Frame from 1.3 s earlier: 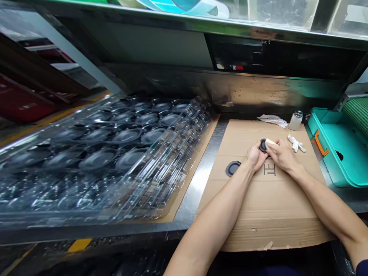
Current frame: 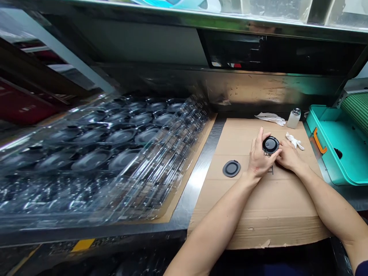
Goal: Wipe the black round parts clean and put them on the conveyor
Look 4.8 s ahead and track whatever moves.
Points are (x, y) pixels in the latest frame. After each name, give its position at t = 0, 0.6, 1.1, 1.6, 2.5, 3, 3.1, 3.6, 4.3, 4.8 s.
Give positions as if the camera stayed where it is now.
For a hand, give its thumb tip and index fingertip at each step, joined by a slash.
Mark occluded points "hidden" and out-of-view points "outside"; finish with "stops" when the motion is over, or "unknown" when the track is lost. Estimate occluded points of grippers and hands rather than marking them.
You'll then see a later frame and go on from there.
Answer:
black round part: (270, 144) (265, 148) (230, 173) (234, 167) hidden hidden hidden (223, 167) stops
black round part: hidden hidden hidden hidden hidden (363, 113) (307, 121) (256, 145) (267, 146) (265, 142)
small white cloth: (294, 141) (294, 141) (294, 141) (294, 141) (294, 141) (294, 141) (294, 141) (298, 126) (299, 110) (272, 136)
beige half-round sponge: (275, 148) (271, 145) (274, 149) (277, 152) (283, 153) (286, 154) (287, 154) (280, 158) stops
left hand: (281, 151)/(263, 127) (270, 150)/(268, 144) (234, 168)/(231, 162) (242, 170)/(233, 156) outside outside/(366, 104) (315, 118)/(309, 113) (260, 137)/(259, 139) (261, 137)/(269, 138) (260, 134)/(268, 136)
right hand: (275, 152)/(274, 152) (272, 151)/(270, 145) (270, 152)/(269, 146) (269, 153)/(267, 147) unknown

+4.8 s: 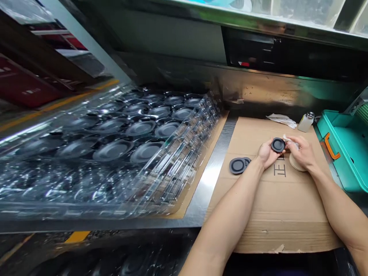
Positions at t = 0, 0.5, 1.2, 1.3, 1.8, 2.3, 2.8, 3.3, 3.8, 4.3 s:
small white cloth: (287, 140) (279, 143) (281, 150) (283, 145) (280, 148) (276, 151) (281, 148) (276, 153) (289, 143) (299, 143)
right hand: (289, 142)/(286, 138) (280, 147)/(277, 144) (279, 147)/(278, 148) (282, 145)/(281, 147) (279, 148)/(276, 150) (278, 151)/(277, 153) (283, 150)/(280, 151) (279, 153)/(276, 155) (291, 144)/(289, 146) (300, 144)/(297, 145)

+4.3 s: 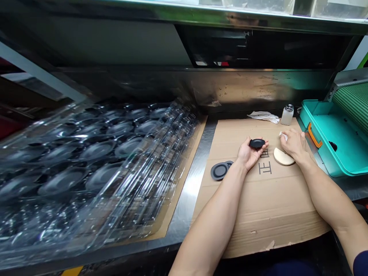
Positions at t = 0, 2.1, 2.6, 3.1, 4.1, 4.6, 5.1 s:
black round part: (257, 143) outside hidden hidden hidden hidden hidden
black round part: hidden outside outside (358, 114) (255, 144) (259, 144) (261, 143)
beige half-round sponge: (283, 157) (283, 157) (283, 157) (283, 157) (272, 138) (269, 142) (272, 142)
left hand: (248, 136)/(261, 137) (280, 150)/(274, 148) (277, 147)/(275, 147) (251, 133)/(270, 139) (248, 134)/(258, 136) (273, 146)/(251, 127) (274, 144)/(253, 124)
right hand: (284, 136)/(282, 138) outside outside unknown

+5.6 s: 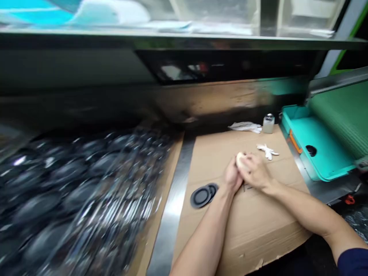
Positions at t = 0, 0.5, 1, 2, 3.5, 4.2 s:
black round part: (245, 159) (245, 159) (246, 159) (243, 164) (232, 154) (249, 163)
small white cloth: (267, 151) (267, 151) (267, 151) (267, 151) (267, 151) (251, 157)
beige half-round sponge: (241, 160) (245, 157) (259, 141) (247, 157) (261, 161) hidden
left hand: (237, 152)/(247, 152) (237, 156)/(246, 149) (238, 152)/(248, 150) (241, 153)/(251, 151) (225, 150)/(237, 145) (240, 148)/(252, 158)
right hand: (242, 165)/(240, 158) (242, 164)/(244, 157) (257, 148)/(257, 142) (248, 161)/(246, 153) (262, 150)/(262, 151) (250, 158)/(248, 157)

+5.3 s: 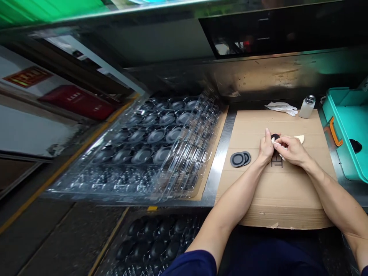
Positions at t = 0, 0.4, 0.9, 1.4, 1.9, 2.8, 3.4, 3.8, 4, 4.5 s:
black round part: (238, 159) (238, 159) (238, 159) hidden hidden (255, 169) (245, 169) (238, 169) (240, 170) hidden
black round part: (275, 139) (280, 141) (271, 142) (242, 159) (243, 162) (254, 161) (250, 160) (237, 161) (239, 162) (249, 162)
small white cloth: (274, 142) (304, 127) (302, 127) (309, 131) (312, 131) (313, 131) (312, 131) (309, 130) (309, 130) (313, 131)
left hand: (268, 127)/(281, 134) (295, 147)/(273, 120) (278, 136)/(278, 136) (236, 147)/(235, 153) (249, 171)/(245, 149) (241, 151)/(261, 150) (254, 165)/(253, 153) (222, 151)/(243, 147) (224, 150)/(245, 146) (257, 168)/(253, 154)
right hand: (278, 143)/(277, 145) (304, 127)/(304, 128) stops

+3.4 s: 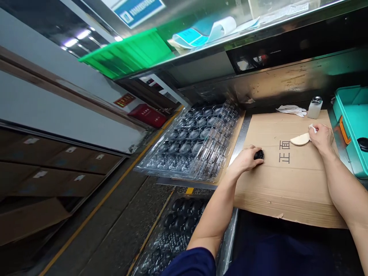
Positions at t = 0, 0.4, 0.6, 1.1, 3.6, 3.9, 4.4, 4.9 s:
black round part: (258, 155) (246, 153) (247, 153) (256, 155) (255, 158) stops
black round part: (363, 144) (363, 144) (363, 144) (363, 144) (330, 133) (288, 137) stops
left hand: (262, 160)/(261, 149) (234, 144)/(252, 142) (236, 144)/(253, 141) (263, 161)/(261, 150) (339, 135)/(339, 122) (283, 128)/(298, 130) (300, 140)/(284, 119) (299, 138)/(283, 119)

